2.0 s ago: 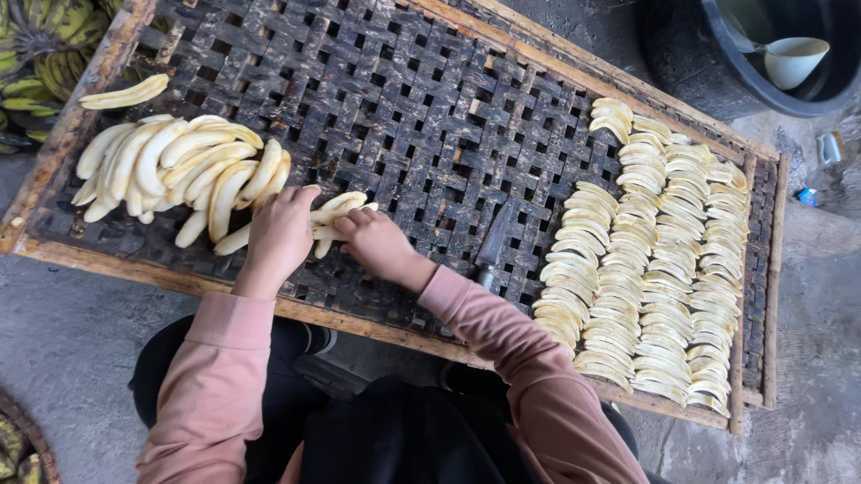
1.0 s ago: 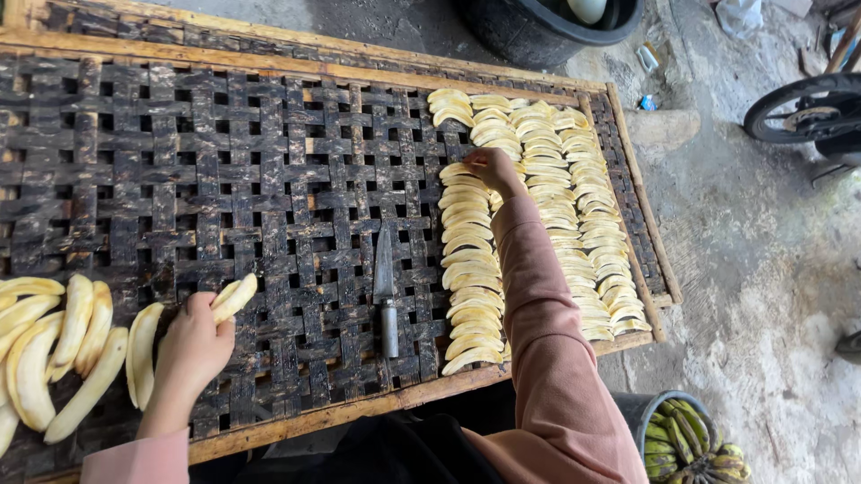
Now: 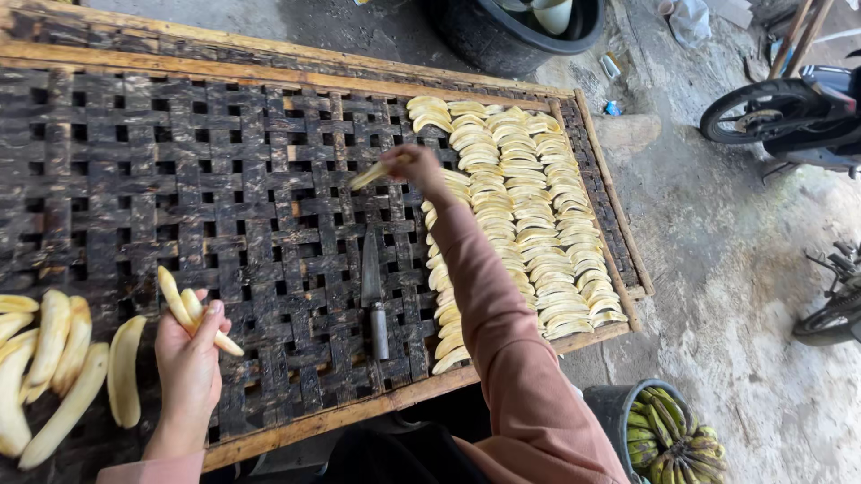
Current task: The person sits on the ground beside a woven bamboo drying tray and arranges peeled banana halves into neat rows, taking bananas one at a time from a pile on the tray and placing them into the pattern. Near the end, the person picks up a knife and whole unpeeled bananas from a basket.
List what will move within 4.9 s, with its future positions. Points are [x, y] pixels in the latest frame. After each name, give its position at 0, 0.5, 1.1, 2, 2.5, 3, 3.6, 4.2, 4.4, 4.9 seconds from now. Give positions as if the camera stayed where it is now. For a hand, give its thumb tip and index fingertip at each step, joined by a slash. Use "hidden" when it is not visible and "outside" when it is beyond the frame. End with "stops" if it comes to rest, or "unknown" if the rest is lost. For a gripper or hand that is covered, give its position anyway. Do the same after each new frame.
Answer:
thin banana slice: [373, 173] [433, 172] [444, 166] [437, 165] [437, 165] [437, 165] hidden hidden hidden hidden
thin banana slice: [194, 309] [194, 305] [202, 303] [253, 287] [432, 158] [436, 156] hidden hidden hidden hidden
thin banana slice: [186, 317] [179, 321] [188, 318] [198, 297] [188, 297] [286, 308] [444, 138] hidden hidden hidden
left hand: [216, 308]/[205, 294] [209, 313]/[198, 301] [216, 312]/[207, 296] [216, 317]/[206, 286] [200, 313]/[207, 293] [279, 334]/[296, 327] unknown
right hand: [387, 160]/[383, 158] [440, 165]/[433, 160] [407, 180]/[405, 168] [283, 264]/[269, 261] [439, 149]/[440, 146] [320, 305]/[295, 281] [440, 130]/[446, 131] [145, 209]/[118, 194] outside outside

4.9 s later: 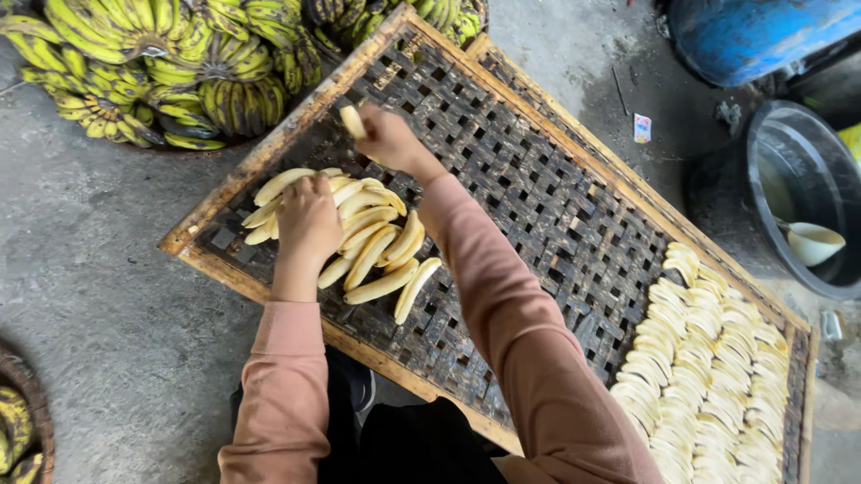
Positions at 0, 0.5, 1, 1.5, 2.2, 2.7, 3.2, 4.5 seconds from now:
narrow curved banana slice: [352, 122] [586, 282] [634, 279] [591, 293] stops
split peeled banana: hidden [317, 172] [460, 243] [552, 272] [511, 284] [382, 275] [192, 244] [431, 314]
left hand: [330, 212]/[316, 177] [313, 193]/[299, 167] [458, 238]/[471, 229] [568, 294]/[561, 282] [523, 287]/[518, 284] [390, 242]/[387, 244] [167, 218]/[162, 215] [436, 295]/[441, 284]
right hand: [354, 148]/[353, 126] [583, 275]/[587, 269] [651, 284]/[649, 280] [562, 313]/[572, 279] [528, 298]/[523, 281] [437, 284]/[436, 258] [348, 237]/[345, 225] [652, 279]/[661, 277]

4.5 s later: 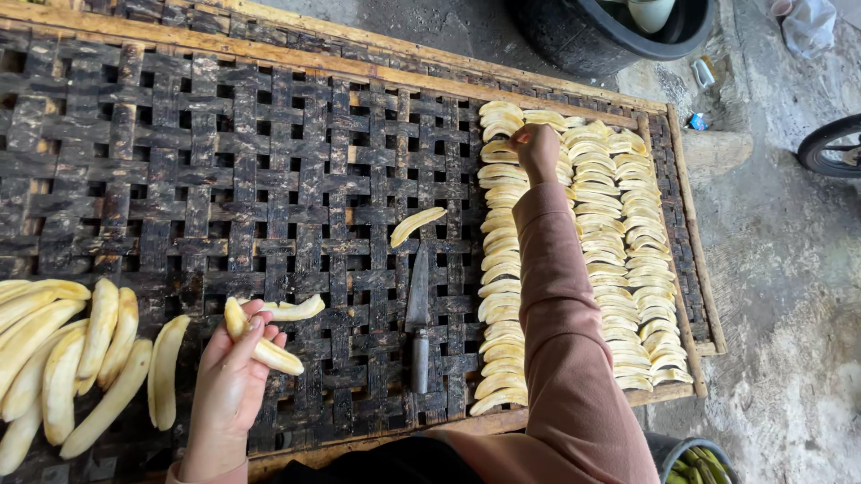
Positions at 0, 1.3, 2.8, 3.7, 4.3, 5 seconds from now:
split peeled banana: [262, 346] [299, 323] [352, 294] [432, 168] [478, 132] [491, 135]
ragged banana slice: [289, 311] [284, 303] [370, 261] [459, 141] [509, 110] hidden
left hand: [254, 324]/[258, 305] [300, 305]/[292, 297] [362, 268]/[364, 244] [457, 144]/[449, 131] [509, 114]/[499, 106] [502, 143]/[494, 122]
right hand: [504, 142]/[511, 136] [303, 289]/[288, 268] [376, 301]/[367, 293] [487, 123]/[491, 116] [523, 108]/[516, 98] [518, 131]/[524, 124]

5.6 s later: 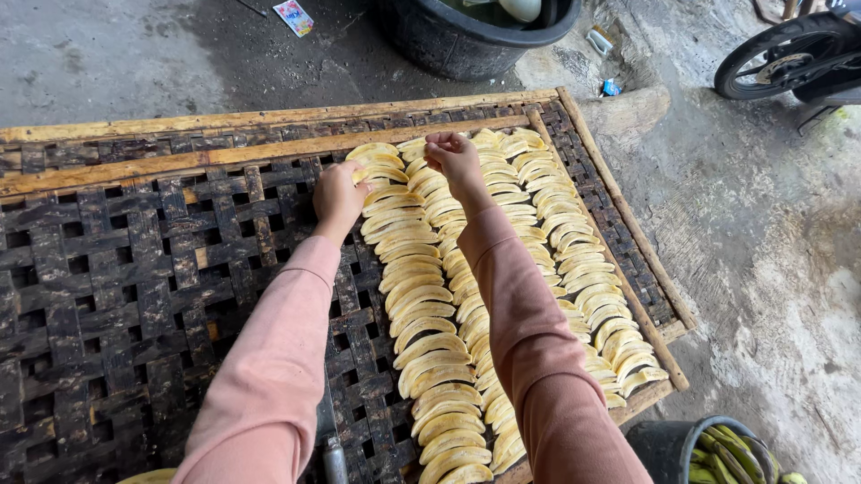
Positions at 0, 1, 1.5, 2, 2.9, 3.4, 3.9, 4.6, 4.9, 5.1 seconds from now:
knife with grey handle: [328, 428] [328, 428] [328, 428] [328, 428] [328, 428] [328, 428] [341, 370] [198, 301] stops
narrow curved banana slice: [313, 292] [313, 292] [313, 292] [313, 292] [313, 292] [313, 292] [313, 292] [322, 322] [367, 449] [377, 467]
split peeled banana: [359, 175] [354, 173] [351, 173] [352, 174] [360, 177] [56, 464] [93, 480] outside outside [308, 465]
curved banana slice: [148, 477] [148, 477] [148, 477] [148, 477] [148, 477] [148, 477] [168, 476] [190, 447] [292, 448] [352, 454]
left hand: [377, 177]/[365, 161] [372, 182]/[357, 169] [370, 181]/[352, 173] [374, 185]/[351, 176] [372, 174]/[361, 161] [55, 369]/[62, 376] [185, 428]/[177, 400] [212, 411]/[208, 395] [295, 405]/[295, 392] [350, 409]/[348, 395]
right hand: [425, 143]/[426, 137] [416, 190]/[414, 177] [397, 175]/[403, 170] [389, 180]/[390, 172] [394, 175]/[389, 174] [314, 357]/[310, 341] [339, 374]/[360, 343] [339, 318]/[333, 304] [378, 433]/[373, 420] [387, 444]/[381, 435]

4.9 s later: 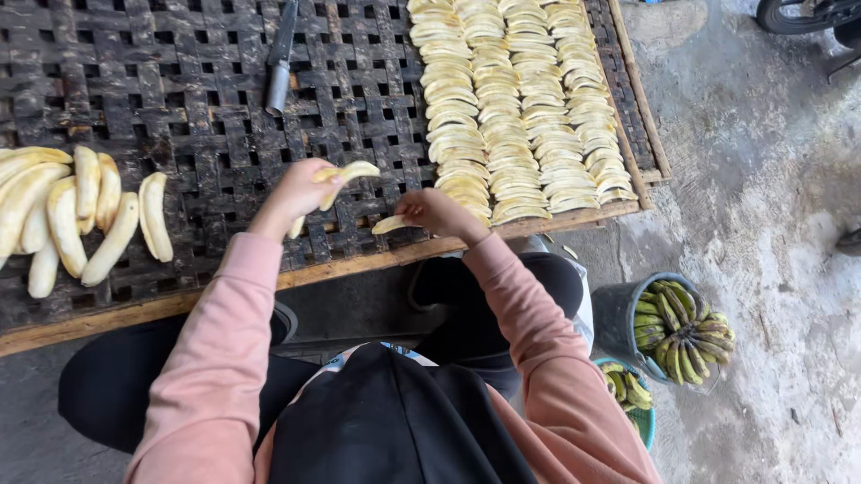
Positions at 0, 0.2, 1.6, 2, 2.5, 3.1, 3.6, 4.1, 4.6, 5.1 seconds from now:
narrow curved banana slice: [393, 223] [401, 234] [413, 235] stops
split peeled banana: [309, 202] [354, 208] [389, 186] [331, 182] [399, 183] [411, 195] [404, 205] stops
curved banana slice: [350, 172] [389, 197] [407, 226] stops
peeled banana half: [155, 215] [155, 215] [155, 215] [155, 215] [155, 215] [155, 215] [155, 215] [159, 205] [215, 185] [362, 155]
long peeled banana half: [113, 241] [113, 241] [113, 241] [113, 241] [113, 241] [113, 241] [113, 241] [129, 217] [173, 225] [349, 167]
left hand: [341, 178]/[340, 174] [381, 197]/[378, 191] [379, 158]/[386, 160] [341, 164]/[341, 160] [385, 177]/[384, 168] [394, 185]/[395, 177] [379, 189]/[378, 177] [130, 206]/[118, 198] [195, 187]/[190, 183] [363, 154]/[352, 139]
right hand: [400, 222]/[397, 212] [407, 230]/[403, 222] [386, 203]/[384, 179] [392, 195]/[388, 190] [424, 216]/[421, 205] [409, 199]/[409, 184] [415, 190]/[411, 185] [170, 227]/[164, 172] [209, 172]/[211, 159] [364, 162]/[367, 144]

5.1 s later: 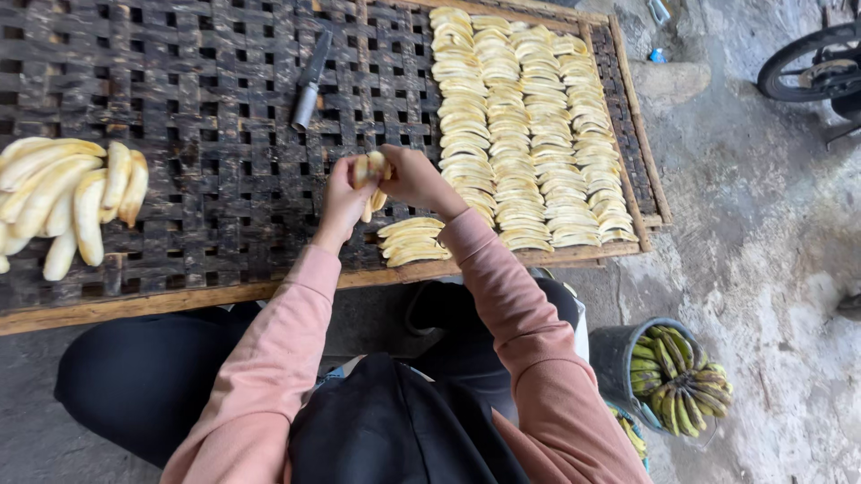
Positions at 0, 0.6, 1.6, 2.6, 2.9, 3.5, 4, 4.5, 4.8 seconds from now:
peeled banana half: [377, 175] [331, 169] [333, 167] hidden hidden hidden hidden hidden hidden
long peeled banana half: [363, 184] [334, 197] [339, 195] [366, 209] [353, 185] hidden hidden hidden hidden
pale peeled banana piece: [117, 175] [117, 175] [117, 175] [117, 175] [117, 175] [229, 173] [238, 177] stops
thick peeled banana piece: hidden hidden hidden hidden hidden [69, 157] [106, 154] [82, 192] [68, 197]
left hand: [377, 175]/[368, 160] [337, 164]/[336, 158] [330, 157]/[325, 153] [381, 217]/[369, 207] [340, 149]/[347, 154] [155, 148]/[118, 113] [151, 151]/[123, 124] [23, 154]/[35, 143] [40, 164]/[28, 149]
right hand: [377, 182]/[382, 165] [387, 192]/[391, 186] [368, 238]/[370, 221] [400, 198]/[396, 194] [368, 196]/[368, 179] [240, 190]/[254, 156] [270, 189]/[274, 176] [153, 171]/[186, 154] [127, 175]/[157, 151]

